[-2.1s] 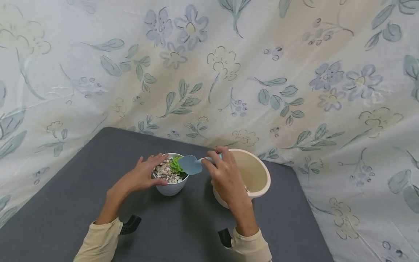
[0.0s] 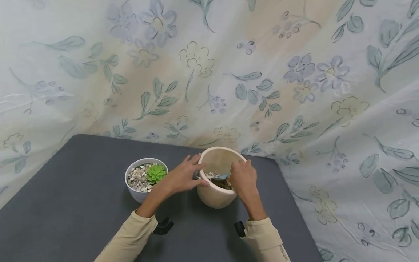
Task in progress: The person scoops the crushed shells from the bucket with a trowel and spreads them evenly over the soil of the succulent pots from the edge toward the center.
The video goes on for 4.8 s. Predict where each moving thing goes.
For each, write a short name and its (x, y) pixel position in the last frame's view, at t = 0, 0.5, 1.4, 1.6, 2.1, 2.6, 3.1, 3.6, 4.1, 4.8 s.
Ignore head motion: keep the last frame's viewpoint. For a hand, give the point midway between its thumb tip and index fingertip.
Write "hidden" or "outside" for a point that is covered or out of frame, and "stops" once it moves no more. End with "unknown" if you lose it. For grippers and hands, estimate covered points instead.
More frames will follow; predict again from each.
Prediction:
light blue trowel: (221, 177) (218, 175) (229, 170) (233, 171) (237, 171) (231, 170) (219, 172) (203, 175) (187, 175) (169, 183)
left hand: (209, 174) (209, 175) (210, 174) (208, 173) (204, 170) (198, 169) unknown
right hand: (233, 173) (226, 173) (245, 171) (250, 173) (257, 175) (253, 174) (238, 174) (222, 176) (204, 175) (183, 178)

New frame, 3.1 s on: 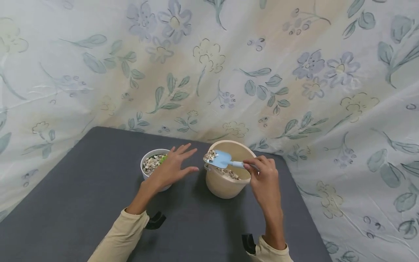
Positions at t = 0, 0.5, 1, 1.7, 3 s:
light blue trowel: (227, 161) (212, 163) (197, 163) (181, 169) (191, 160)
right hand: (245, 164) (230, 165) (213, 163) (194, 165) (209, 150)

